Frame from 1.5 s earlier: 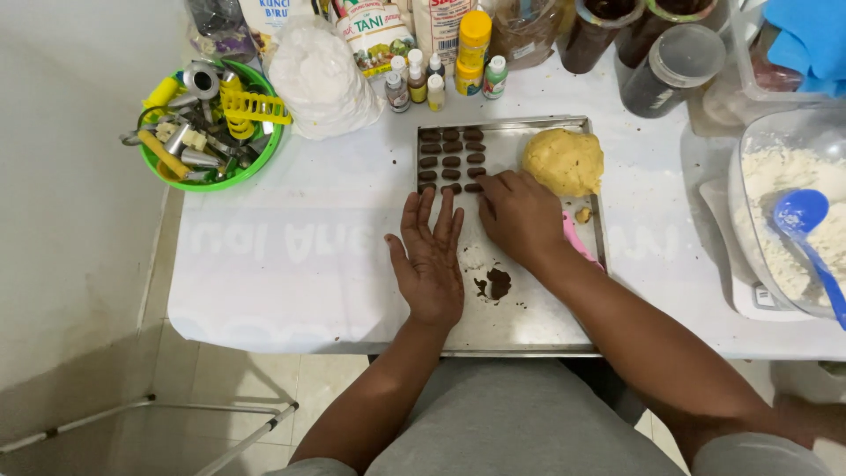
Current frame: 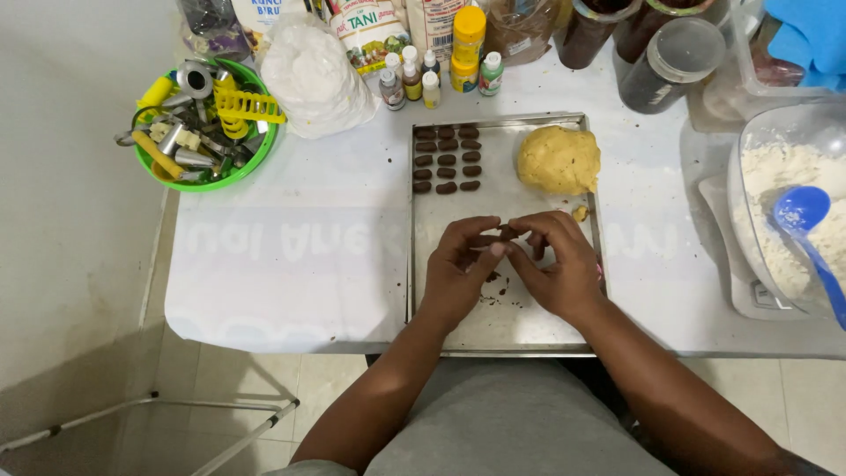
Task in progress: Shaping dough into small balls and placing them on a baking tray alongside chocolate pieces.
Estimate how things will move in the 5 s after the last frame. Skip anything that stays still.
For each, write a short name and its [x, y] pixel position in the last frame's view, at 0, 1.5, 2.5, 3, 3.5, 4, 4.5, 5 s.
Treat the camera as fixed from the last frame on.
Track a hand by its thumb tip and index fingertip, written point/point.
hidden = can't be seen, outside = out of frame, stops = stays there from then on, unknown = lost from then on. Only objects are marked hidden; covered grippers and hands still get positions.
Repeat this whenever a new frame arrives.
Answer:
chocolate dough piece: [506, 233] [506, 247] [532, 232] [520, 244] [514, 243] [513, 245] [511, 246] [500, 249]
left hand: [504, 248]/[496, 221] [503, 252]/[502, 244] [521, 263]/[516, 256] [499, 247]/[504, 249] [500, 248]/[505, 251] [498, 248]/[503, 249] [499, 245]/[500, 243] [482, 239]/[502, 239]
right hand: [507, 244]/[512, 221] [507, 258]/[506, 244] [531, 240]/[535, 223] [522, 250]/[522, 235] [523, 251]/[517, 236] [524, 252]/[515, 236] [521, 253]/[508, 230] [507, 262]/[505, 238]

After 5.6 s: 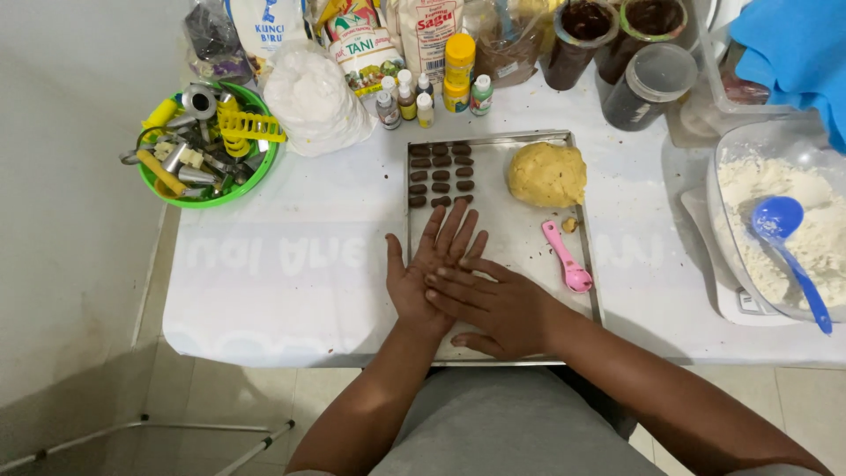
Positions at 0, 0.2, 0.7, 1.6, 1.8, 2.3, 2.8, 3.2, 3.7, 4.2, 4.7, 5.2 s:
left hand: [388, 226]/[446, 199] [365, 241]/[425, 200] [387, 233]/[457, 204] [374, 241]/[442, 206] [377, 235]/[439, 205] [389, 232]/[464, 209] [377, 237]/[451, 203] [371, 241]/[444, 200] [371, 238]/[445, 199] [392, 230]/[460, 206] [428, 226]/[491, 220] [435, 230]/[490, 225]
right hand: [446, 335]/[427, 297] [450, 313]/[439, 263] [451, 313]/[438, 261] [455, 311]/[440, 260] [452, 340]/[427, 304] [453, 322]/[435, 274] [455, 303]/[445, 250] [460, 299]/[452, 245] [446, 341]/[430, 296] [458, 314]/[442, 268] [464, 293]/[456, 261] [464, 290]/[463, 266]

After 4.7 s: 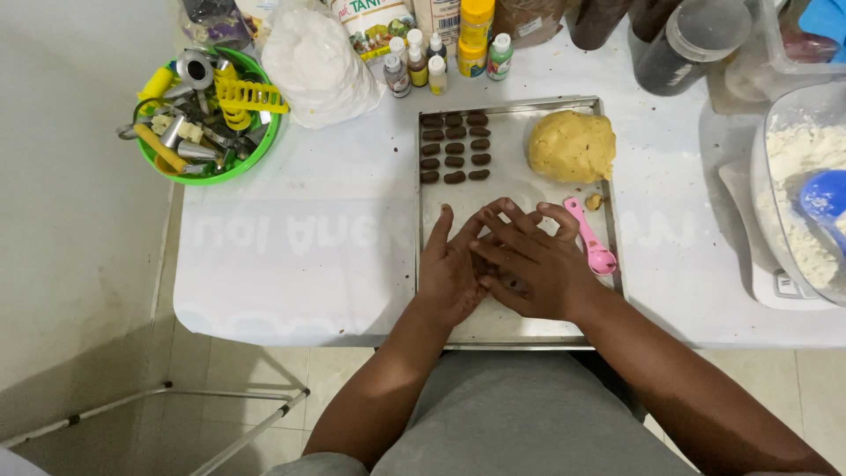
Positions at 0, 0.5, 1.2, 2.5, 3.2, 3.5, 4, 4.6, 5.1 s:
chocolate dough piece: [480, 266] [484, 267] [461, 242] [440, 186] [437, 190] [439, 191] [436, 190] stops
chocolate dough piece: hidden hidden [520, 262] [520, 262] [482, 264] [491, 278] [494, 287] [498, 273] [480, 277]
left hand: [442, 205]/[509, 198] [449, 210]/[509, 204] [492, 242]/[488, 225] [429, 194]/[433, 187] [423, 199]/[433, 185] [426, 198]/[434, 191] [450, 202]/[453, 186] [462, 237]/[466, 221] [434, 245]/[430, 233]
right hand: [480, 276]/[471, 243] [480, 273]/[479, 248] [497, 258]/[501, 214] [529, 274]/[522, 260] [483, 290]/[476, 277] [482, 293]/[479, 283] [509, 297]/[490, 286] [519, 262]/[503, 248] [502, 271]/[483, 258]

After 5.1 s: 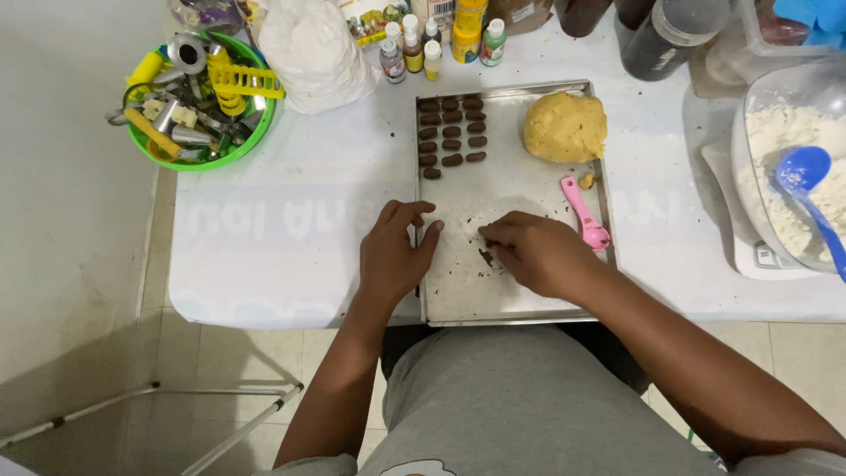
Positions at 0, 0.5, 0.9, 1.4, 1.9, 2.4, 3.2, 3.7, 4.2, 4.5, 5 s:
chocolate dough piece: [489, 242] [474, 194] [462, 231] [503, 247] [532, 217] [500, 178] [497, 168] hidden hidden hidden hidden
left hand: [436, 223]/[431, 212] [423, 219]/[414, 223] [423, 216]/[418, 219] [421, 214]/[419, 218] [424, 214]/[419, 212] [438, 177]/[492, 170] [415, 165]/[488, 138] [399, 169]/[466, 135] [392, 168]/[457, 130] [392, 171]/[460, 132] [419, 171]/[501, 146]
right hand: [501, 248]/[482, 236] [491, 219]/[473, 212] [494, 253]/[472, 252] [524, 274]/[506, 277] [537, 237]/[520, 230] [481, 232]/[479, 200] [513, 243]/[495, 209] [478, 262]/[465, 221] [480, 282]/[458, 247] [486, 256]/[476, 211] [500, 246]/[487, 192]

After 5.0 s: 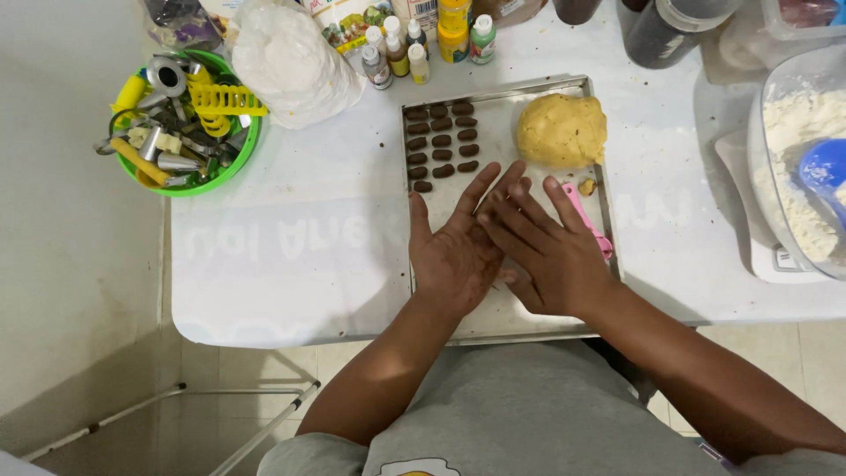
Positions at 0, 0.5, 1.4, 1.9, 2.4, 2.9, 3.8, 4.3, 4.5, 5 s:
left hand: [408, 196]/[494, 165] [433, 192]/[511, 175] [411, 181]/[497, 145] [403, 186]/[490, 146] [411, 186]/[487, 146] [413, 184]/[490, 147] [383, 203]/[462, 141] [380, 204]/[452, 156] [355, 215]/[425, 158] [350, 243]/[414, 166]
right hand: [495, 274]/[479, 216] [485, 282]/[470, 226] [484, 311]/[460, 278] [485, 294]/[468, 251] [484, 280]/[474, 228] [477, 305]/[457, 260] [467, 278]/[462, 229] [454, 324]/[434, 268] [458, 279]/[446, 220] [447, 251]/[447, 230]

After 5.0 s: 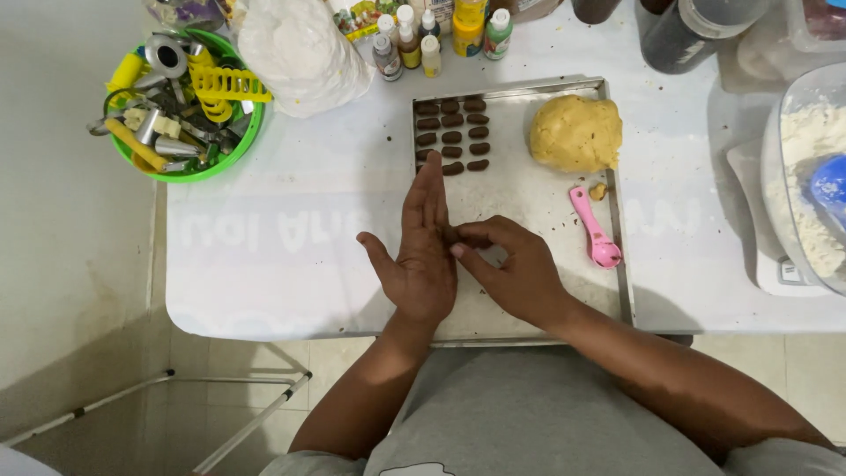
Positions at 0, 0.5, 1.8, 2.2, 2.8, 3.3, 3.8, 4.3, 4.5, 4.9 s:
pink measuring spoon: [595, 229] [595, 229] [595, 229] [595, 229] [554, 209] [553, 198] [546, 224] [540, 248] [530, 268] [558, 206]
chocolate dough piece: [449, 237] [454, 183] stops
left hand: [358, 239]/[426, 161] [319, 261]/[377, 199] [406, 225]/[491, 178] [475, 223]/[473, 196] [404, 183]/[478, 154] [422, 185]/[499, 151] [425, 196]/[490, 162] [422, 202]/[468, 167] [406, 209]/[452, 169] [404, 206]/[468, 161]
right hand: [455, 249]/[455, 228] [468, 187]/[468, 176] [680, 191]/[593, 191] [646, 196]/[634, 180] [562, 233]/[564, 217] [539, 210]/[551, 198] [525, 228]/[537, 217] [522, 249]/[532, 241] [520, 266]/[530, 262] [539, 210]/[553, 198]

